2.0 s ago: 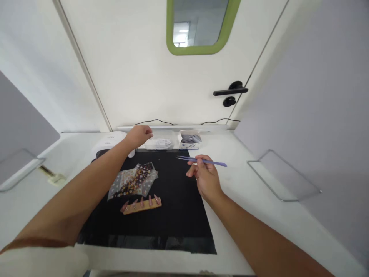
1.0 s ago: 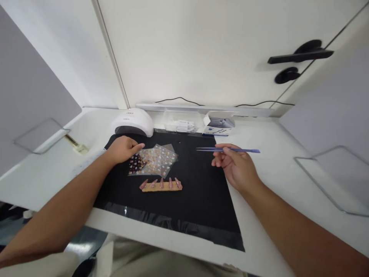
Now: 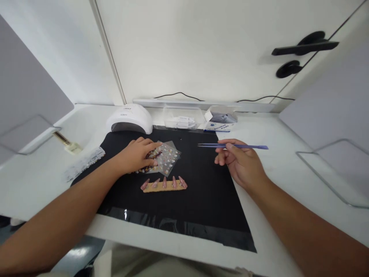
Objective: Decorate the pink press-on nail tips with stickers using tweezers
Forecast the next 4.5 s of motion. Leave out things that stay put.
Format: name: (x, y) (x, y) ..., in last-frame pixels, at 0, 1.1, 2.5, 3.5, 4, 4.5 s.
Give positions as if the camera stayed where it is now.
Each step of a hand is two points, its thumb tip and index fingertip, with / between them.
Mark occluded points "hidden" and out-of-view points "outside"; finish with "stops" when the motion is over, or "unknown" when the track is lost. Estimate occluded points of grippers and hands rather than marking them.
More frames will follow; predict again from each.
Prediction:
purple tweezers: (233, 146) (232, 147) (235, 150) (216, 172) (219, 183) (222, 187)
clear sheet of yellow stickers: (146, 159) (149, 158) (157, 156) (171, 159) (170, 172) (172, 176)
left hand: (155, 161)/(161, 145) (150, 163)/(158, 145) (153, 157)/(160, 141) (160, 171)/(163, 133) (161, 175)/(165, 154) (161, 177)/(168, 160)
right hand: (223, 143)/(220, 142) (222, 143)/(219, 143) (234, 148)/(224, 144) (216, 168)/(199, 164) (221, 186)/(198, 180) (220, 191)/(197, 184)

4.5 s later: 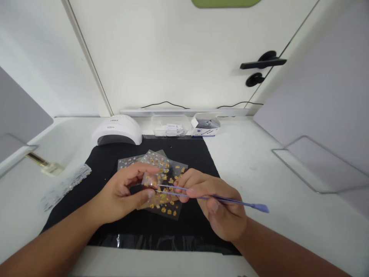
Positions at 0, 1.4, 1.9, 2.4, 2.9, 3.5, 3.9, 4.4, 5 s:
purple tweezers: (212, 197) hidden hidden (207, 201) (208, 194) (212, 196) (210, 187) (208, 182) (209, 189)
clear sheet of yellow stickers: (164, 189) (157, 175) (154, 172) (158, 171) (165, 174) (165, 180) (166, 180) (168, 171) (168, 174)
left hand: (152, 191)/(158, 172) (146, 183)/(151, 167) (145, 180)/(148, 162) (146, 182)/(150, 158) (154, 193)/(158, 161) (152, 193)/(156, 167) (153, 194)/(157, 163) (153, 195)/(160, 172) (154, 196)/(160, 171)

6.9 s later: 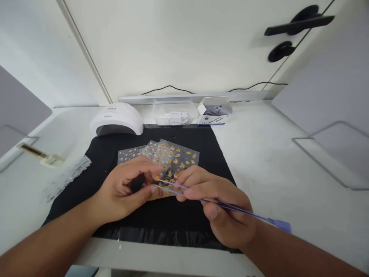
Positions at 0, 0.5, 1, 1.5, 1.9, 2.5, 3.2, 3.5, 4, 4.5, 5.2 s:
purple tweezers: (219, 204) (221, 202) (222, 200) (227, 204) (224, 202) (222, 199) (223, 200) (223, 200) (222, 199) (223, 195) (208, 179)
clear sheet of yellow stickers: (175, 167) (175, 167) (175, 169) (176, 171) (175, 171) (175, 171) (175, 171) (173, 171) (172, 170) (165, 166) (153, 157)
left hand: (155, 185)/(166, 171) (154, 182)/(162, 171) (155, 182)/(165, 173) (155, 184)/(165, 179) (155, 187)/(165, 181) (155, 186)/(165, 183) (155, 185)/(164, 180) (155, 186)/(164, 180) (156, 184)/(164, 178) (149, 172)/(155, 164) (128, 184)/(135, 173)
right hand: (209, 212)/(185, 197) (208, 206)/(187, 193) (215, 202)/(190, 189) (217, 211)/(190, 195) (215, 207)/(187, 195) (218, 204)/(189, 197) (216, 202)/(188, 192) (213, 201)/(188, 191) (213, 201)/(189, 191) (216, 194)/(192, 187) (194, 174)/(183, 175)

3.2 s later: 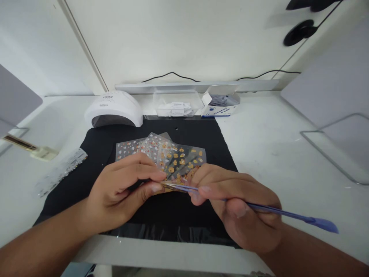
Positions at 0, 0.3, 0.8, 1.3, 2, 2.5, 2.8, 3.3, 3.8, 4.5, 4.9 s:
purple tweezers: (245, 204) (245, 204) (244, 203) (244, 198) (222, 177) (213, 174) (215, 173) (215, 172) (222, 173) stops
clear sheet of yellow stickers: (181, 167) (180, 167) (179, 166) (170, 160) (156, 150) stops
left hand: (158, 182)/(169, 177) (158, 183)/(169, 177) (159, 181)/(169, 174) (151, 167)/(158, 159) (128, 179)/(136, 167) (135, 194)/(140, 189) (135, 205)/(138, 186) (137, 188)/(135, 189) (150, 189)/(161, 176) (148, 184)/(163, 180) (145, 183)/(165, 180)
right hand: (234, 205)/(201, 193) (231, 204)/(200, 192) (230, 204)/(201, 192) (233, 196)/(206, 187) (204, 170)/(191, 171) (200, 168)/(186, 171) (201, 167)/(186, 171) (201, 166)/(186, 170) (206, 165)/(193, 171) stops

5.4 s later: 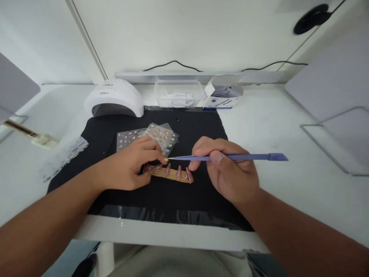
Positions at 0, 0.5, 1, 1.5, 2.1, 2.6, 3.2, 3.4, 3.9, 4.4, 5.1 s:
wooden strip with pink nail tips: (168, 173) (168, 173) (168, 173) (167, 173) (173, 173) (176, 174) (178, 174) (178, 174) (177, 173) stops
left hand: (145, 170)/(165, 167) (146, 169)/(165, 167) (148, 176)/(157, 161) (154, 170)/(155, 170) (162, 166)/(162, 172) (162, 167)/(159, 172) (161, 168)/(161, 171) (158, 170)/(160, 173) (157, 168)/(160, 173) (159, 168)/(161, 173) (155, 175)/(160, 167)

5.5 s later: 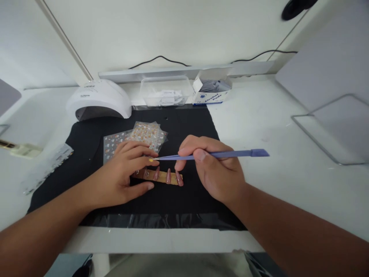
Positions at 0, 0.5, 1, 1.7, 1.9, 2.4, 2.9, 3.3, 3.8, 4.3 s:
purple tweezers: (210, 155) (215, 154) (232, 147) (240, 148) (249, 145) (246, 150) (245, 148) (232, 146) (207, 153) (194, 165)
wooden strip with pink nail tips: (157, 176) (157, 177) (159, 177) (162, 179) (165, 180) (166, 182) (160, 181) (157, 175) (162, 174) (165, 173)
left hand: (149, 180)/(159, 166) (154, 179)/(160, 165) (165, 181)/(170, 169) (173, 187)/(174, 170) (180, 185)/(173, 175) (179, 186)/(177, 178) (157, 186)/(160, 162) (130, 177)/(139, 160) (137, 176)/(135, 176) (144, 181)/(144, 177)
right hand: (194, 150)/(181, 155) (199, 147)/(185, 152) (213, 135)/(199, 143) (215, 135)/(203, 143) (227, 130)/(213, 138) (232, 135)/(212, 145) (226, 132)/(209, 143) (210, 134)/(195, 141) (190, 149)/(175, 153) (171, 162)/(161, 167)

